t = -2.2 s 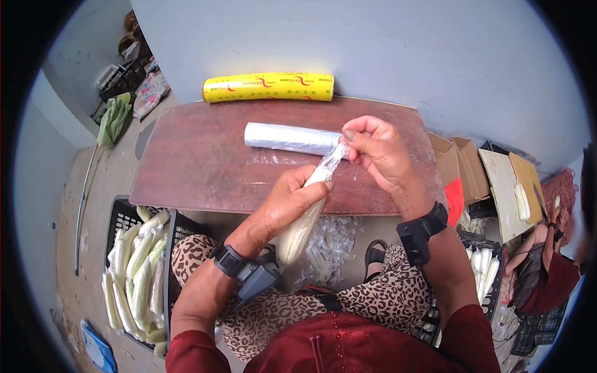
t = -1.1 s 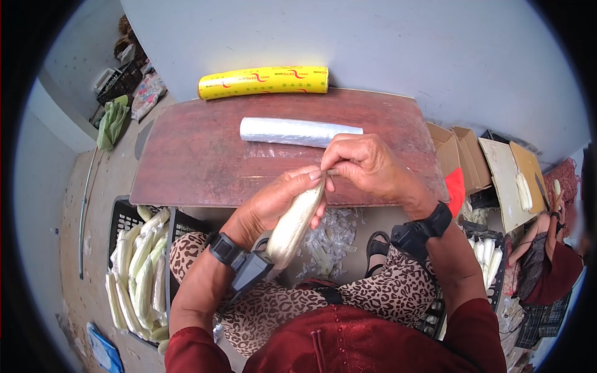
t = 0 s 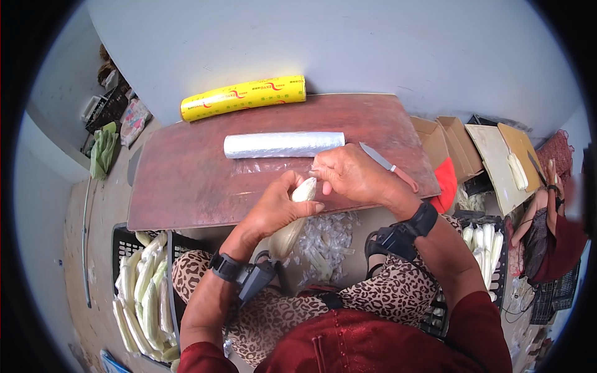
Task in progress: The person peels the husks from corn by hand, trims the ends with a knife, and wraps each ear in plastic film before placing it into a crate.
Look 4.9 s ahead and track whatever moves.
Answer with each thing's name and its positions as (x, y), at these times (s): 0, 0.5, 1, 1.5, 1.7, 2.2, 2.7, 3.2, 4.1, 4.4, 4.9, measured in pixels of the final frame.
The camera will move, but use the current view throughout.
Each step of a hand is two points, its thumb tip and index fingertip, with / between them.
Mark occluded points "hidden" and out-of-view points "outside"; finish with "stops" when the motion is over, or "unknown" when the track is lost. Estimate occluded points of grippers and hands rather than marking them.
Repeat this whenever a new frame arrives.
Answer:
plastic-wrapped ear of corn: (292, 220) (316, 207) (340, 189) (350, 184) (357, 183) (349, 175) (337, 184) (321, 182) (319, 199) (321, 200) (321, 227)
left hand: (322, 208)/(309, 188) (321, 168)/(337, 167) (352, 178)/(355, 160) (369, 183)/(366, 160) (367, 166)/(371, 154) (367, 166)/(367, 155) (355, 149)/(364, 158) (334, 142)/(340, 158) (345, 177)/(341, 165) (335, 155)/(353, 166) (335, 179)/(340, 194)
right hand: (315, 171)/(322, 177) (335, 153)/(338, 154) (361, 136)/(360, 144) (363, 136)/(364, 144) (376, 135)/(378, 143) (364, 132)/(364, 141) (354, 139)/(355, 147) (371, 115)/(367, 144) (346, 145)/(346, 154) (348, 136)/(351, 146) (337, 167)/(343, 173)

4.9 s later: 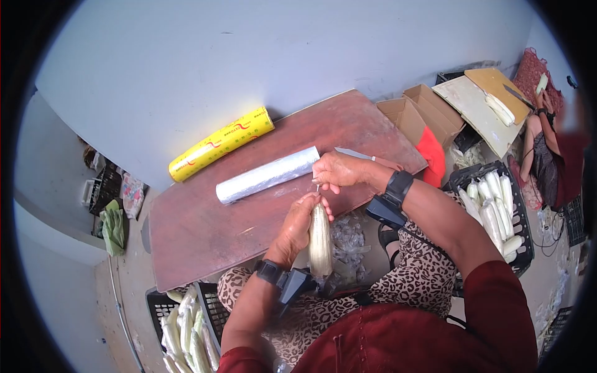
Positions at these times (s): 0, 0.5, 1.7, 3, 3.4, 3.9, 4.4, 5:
plastic-wrapped ear of corn: (319, 238) (329, 260) (330, 258) (329, 261) (330, 260) (331, 264) (330, 265) (327, 266)
knife with orange-red handle: (368, 158) (368, 158) (374, 164) (336, 221) (374, 223) (354, 182) (362, 171) (362, 171)
left hand: (315, 192)/(325, 203) (321, 221)/(327, 226) (322, 220)/(328, 229) (321, 220)/(328, 229) (324, 224)/(329, 233) (333, 227)/(342, 232) (336, 226)/(345, 232) (340, 230)/(345, 238)
right hand: (315, 181)/(323, 184) (319, 213)/(325, 209) (382, 173)/(387, 168) (352, 226)/(349, 222) (386, 228)/(385, 222) (362, 191)/(362, 185) (338, 206)/(335, 202) (337, 222)/(344, 227)

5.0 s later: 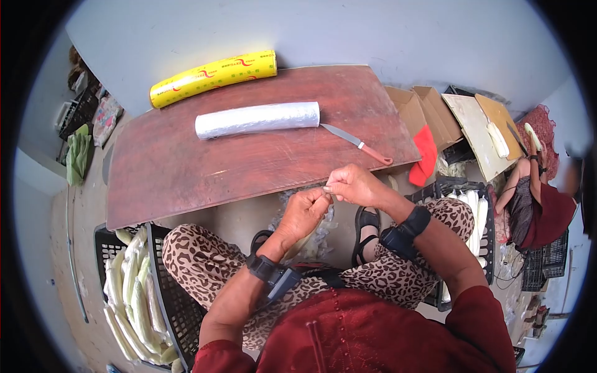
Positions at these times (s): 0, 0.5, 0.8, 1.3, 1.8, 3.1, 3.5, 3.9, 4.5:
plastic-wrapped ear of corn: (302, 233) (292, 214) (298, 209) (296, 203) (332, 186) (334, 163) (335, 165) (331, 168) (336, 177)
left hand: (327, 196)/(329, 207) (272, 161)/(281, 169) (268, 157)/(273, 162) (262, 159)/(270, 162) (307, 167)/(299, 172) (341, 180)/(335, 162) (342, 182)/(338, 161) (331, 175)/(334, 164) (334, 179)/(339, 174)
right hand: (326, 187)/(331, 195) (335, 193)/(338, 194) (314, 193)/(312, 198) (305, 230)/(308, 213) (351, 207)/(349, 181) (370, 120)/(367, 121) (392, 102)/(388, 103) (390, 125)/(370, 91) (375, 121)/(371, 122)

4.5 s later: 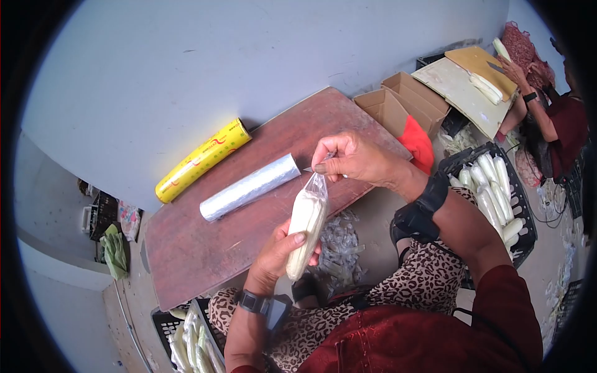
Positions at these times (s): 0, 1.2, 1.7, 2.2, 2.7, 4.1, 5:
plastic-wrapped ear of corn: (305, 232) (306, 227) (301, 207) (304, 222) (306, 219) (308, 232) (310, 228)
left hand: (303, 235)/(316, 222) (286, 214)/(318, 216) (321, 224)/(291, 204) (281, 207)/(301, 197) (321, 218)/(307, 195) (283, 208)/(299, 199) (298, 206)/(304, 198)
right hand: (317, 171)/(316, 171) (310, 168)/(306, 172) (308, 161)/(309, 169) (305, 158)/(303, 167) (307, 171)/(311, 174) (298, 180)/(302, 188) (304, 179)/(309, 185)

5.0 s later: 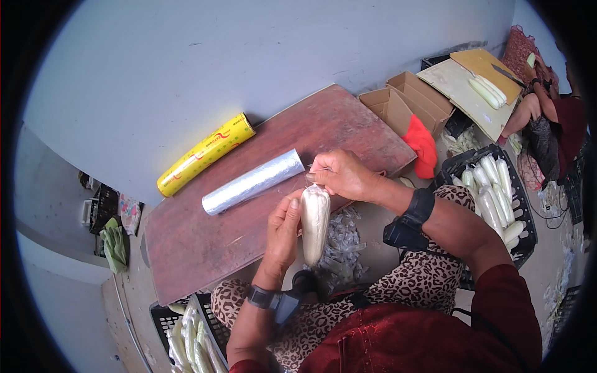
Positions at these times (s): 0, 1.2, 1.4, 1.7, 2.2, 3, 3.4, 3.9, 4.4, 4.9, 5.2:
plastic-wrapped ear of corn: (314, 224) (315, 234) (319, 237) (313, 241) (318, 245) (328, 264) (329, 260) stops
knife with orange-red handle: hidden hidden hidden hidden (348, 170) (348, 170) (348, 170) (348, 170) (346, 170) (346, 192) (327, 215)
left hand: (303, 202)/(308, 193) (300, 203)/(314, 199) (296, 203)/(316, 203) (307, 212)/(317, 201) (331, 223)/(323, 209) (325, 232)/(331, 233) (321, 224)/(327, 226) (321, 221)/(329, 224) stops
right hand: (309, 174)/(314, 180) (307, 185)/(313, 191) (309, 188)/(314, 194) (314, 189)/(319, 195) (320, 198)/(326, 200) (325, 220)/(329, 221) (324, 214)/(323, 210) (319, 211)/(324, 205) (353, 172)/(358, 161) (356, 196)/(361, 190) (337, 215)/(340, 211)

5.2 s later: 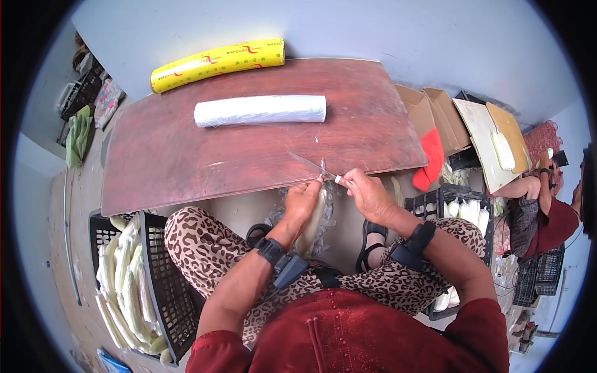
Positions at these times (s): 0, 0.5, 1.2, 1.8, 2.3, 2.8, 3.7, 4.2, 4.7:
plastic-wrapped ear of corn: (312, 222) (314, 220) (312, 221) (310, 226) (315, 223) (320, 219) (336, 209) (338, 193) (339, 208)
knife with orange-red handle: (334, 178) (335, 181) (330, 178) (368, 173) (366, 144) stops
left hand: (317, 179)/(322, 188) (317, 180)/(322, 189) (317, 180)/(320, 191) (319, 191)/(319, 200) (323, 192)/(329, 194) (326, 170)/(342, 182) (344, 202)/(349, 179) (351, 207)/(343, 181) (347, 183)/(349, 172)
right hand: (345, 183)/(348, 180) (346, 191)/(343, 184) (340, 190)/(341, 183) (373, 184)/(373, 180) (367, 157)/(367, 145) (331, 181)/(323, 181) (342, 164)/(345, 167) (343, 169)/(346, 175) (340, 164)/(339, 162)

